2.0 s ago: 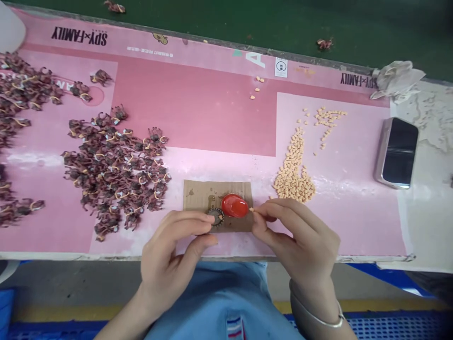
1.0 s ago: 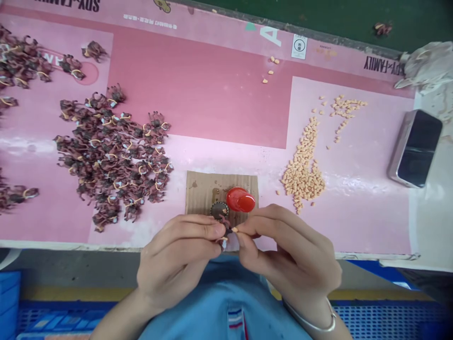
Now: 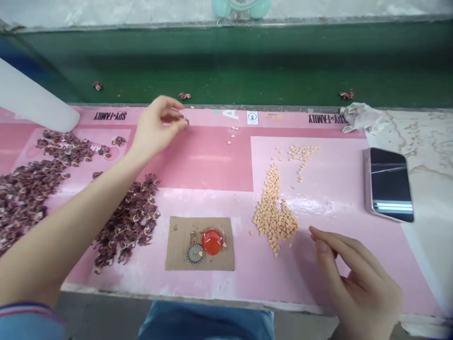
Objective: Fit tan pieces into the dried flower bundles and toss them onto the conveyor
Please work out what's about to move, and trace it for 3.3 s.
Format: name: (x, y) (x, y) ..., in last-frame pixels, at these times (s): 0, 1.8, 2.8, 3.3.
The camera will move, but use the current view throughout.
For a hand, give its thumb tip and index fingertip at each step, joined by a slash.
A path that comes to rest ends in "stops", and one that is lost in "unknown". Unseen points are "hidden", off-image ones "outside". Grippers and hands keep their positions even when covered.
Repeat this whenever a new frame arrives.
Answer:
dried flower bundle: (184, 120) (216, 106) stops
small tan piece: hidden hidden (218, 258) (223, 247)
right hand: (319, 243)/(309, 237) (303, 227)/(291, 231) (225, 254)/(219, 266) (228, 246)/(222, 257)

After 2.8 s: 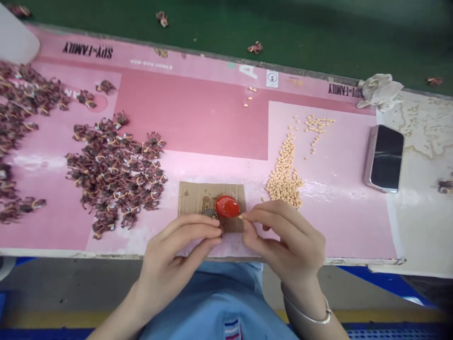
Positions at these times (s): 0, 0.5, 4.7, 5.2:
small tan piece: hidden hidden (292, 225) (228, 237)
left hand: (209, 233)/(220, 238) (192, 225)/(207, 216) (179, 227)/(188, 230) (215, 230)/(227, 241)
right hand: (247, 214)/(243, 224) (244, 209)/(241, 218) (295, 221)/(289, 230) (241, 233)/(231, 238)

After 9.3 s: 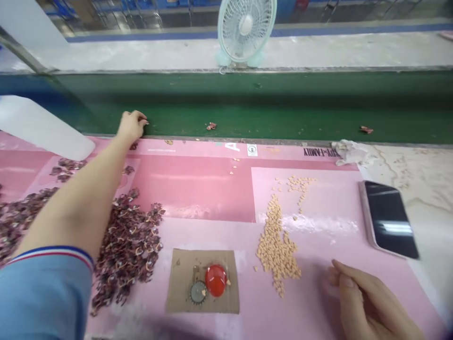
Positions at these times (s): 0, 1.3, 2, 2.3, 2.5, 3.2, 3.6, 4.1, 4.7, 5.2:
dried flower bundle: hidden hidden outside outside outside outside outside outside outside (184, 327)
small tan piece: hidden (293, 297) outside (206, 331) (222, 305) (225, 286) (204, 339) outside outside hidden
right hand: (341, 277)/(334, 273) (295, 295)/(288, 303) (216, 335)/outside (216, 325)/(209, 336) (229, 304)/(222, 311) (234, 288)/(227, 293) (218, 327)/outside outside outside outside/(195, 328)

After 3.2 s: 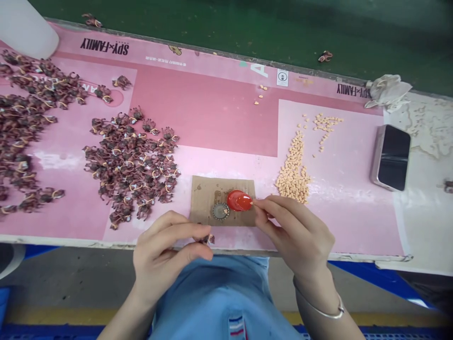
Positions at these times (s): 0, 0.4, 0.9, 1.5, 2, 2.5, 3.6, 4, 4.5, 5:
dried flower bundle: (207, 240) (222, 238) (228, 233) (237, 226) (243, 213) (257, 216) hidden (329, 179) (273, 11) (273, 11)
dried flower bundle: hidden hidden hidden (140, 10) (140, 10) (140, 10) (140, 10) (140, 10) (140, 10) (180, 22)
small tan piece: (253, 202) (246, 232) (227, 244) (233, 236) hidden hidden hidden hidden hidden hidden
left hand: (214, 248)/(211, 228) (218, 235)/(221, 229) (221, 238)/(221, 241) (217, 235)/(226, 237) (224, 225)/(231, 225) (235, 233)/(237, 226) unknown
right hand: (262, 202)/(255, 207) (257, 224)/(247, 236) (236, 235)/(231, 245) (240, 235)/(233, 246) (241, 242)/(228, 230) (258, 226)/(249, 233) (259, 254)/(262, 244) (296, 215)/(303, 168) (371, 212)/(351, 203) (369, 208)/(352, 206)

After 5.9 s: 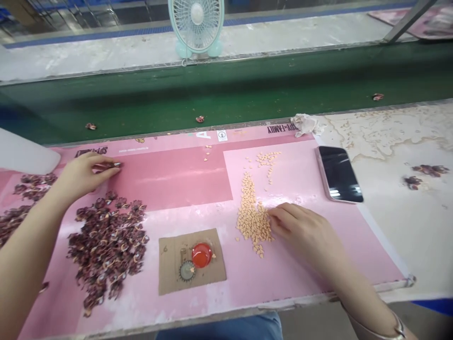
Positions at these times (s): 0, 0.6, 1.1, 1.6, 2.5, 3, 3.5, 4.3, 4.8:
dried flower bundle: (91, 126) (106, 128) hidden hidden hidden (176, 292) (183, 302) (157, 281) (170, 272)
small tan piece: hidden (274, 217) (233, 270) (188, 305) (208, 263) (211, 258) (206, 277) (165, 282) (182, 273)
brown cardboard square: (192, 261) (192, 261) (192, 261) (192, 261) (192, 261) (192, 261) (192, 261) (192, 261) (204, 255)
red bottle cap: (202, 255) (202, 255) (202, 255) (202, 255) (202, 255) (202, 255) (202, 255) (202, 255) (214, 251)
gray metal crown cap: (187, 271) (187, 271) (187, 271) (187, 271) (187, 271) (187, 271) (187, 271) (187, 271) (199, 266)
left hand: (120, 167)/(119, 167) (118, 119)/(111, 112) (149, 208)/(152, 204) (196, 306)/(193, 317) (171, 296)/(186, 284) (176, 296)/(179, 288) (171, 303)/(173, 289) (155, 284)/(152, 274) (171, 273)/(170, 266)
right hand: (278, 215)/(272, 223) (279, 220)/(278, 225) (241, 259)/(238, 276) (202, 307)/(191, 310) (218, 262)/(207, 272) (219, 256)/(208, 264) (215, 270)/(203, 286) (191, 305)/(191, 255) (218, 266)/(215, 222)

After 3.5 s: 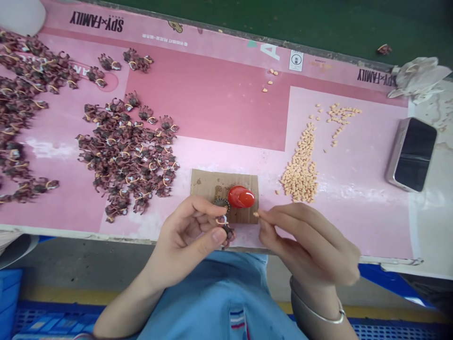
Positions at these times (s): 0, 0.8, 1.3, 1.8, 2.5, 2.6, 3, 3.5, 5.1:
dried flower bundle: (139, 60) (139, 60) (139, 60) (137, 63) (134, 67) (138, 77) (149, 82) (196, 208) (235, 240)
dried flower bundle: (225, 231) (208, 205) (231, 198) outside outside stops
small tan piece: (256, 214) (214, 208) (221, 206) hidden hidden hidden hidden hidden hidden
small tan piece: hidden hidden hidden hidden hidden hidden (313, 197) (284, 211) (247, 235)
brown cardboard square: (224, 196) (224, 196) (241, 195) stops
red bottle cap: (241, 197) (241, 197) (258, 194) stops
gray metal crown cap: (222, 205) (222, 205) (238, 204) stops
left hand: (221, 229)/(222, 217) (203, 208)/(195, 197) (213, 202)/(205, 197) (194, 3)/outside (139, 65)/(135, 75) (144, 69)/(137, 79) (165, 82)/(141, 91) (192, 205)/(222, 198) (224, 233)/(227, 235)
right hand: (265, 210)/(257, 222) (240, 236)/(251, 188) (258, 208)/(272, 162) (333, 203)/(377, 172) (345, 202)/(345, 192) (342, 204)/(339, 200) (321, 201)/(318, 200) (293, 212)/(312, 227) (255, 225)/(294, 270)

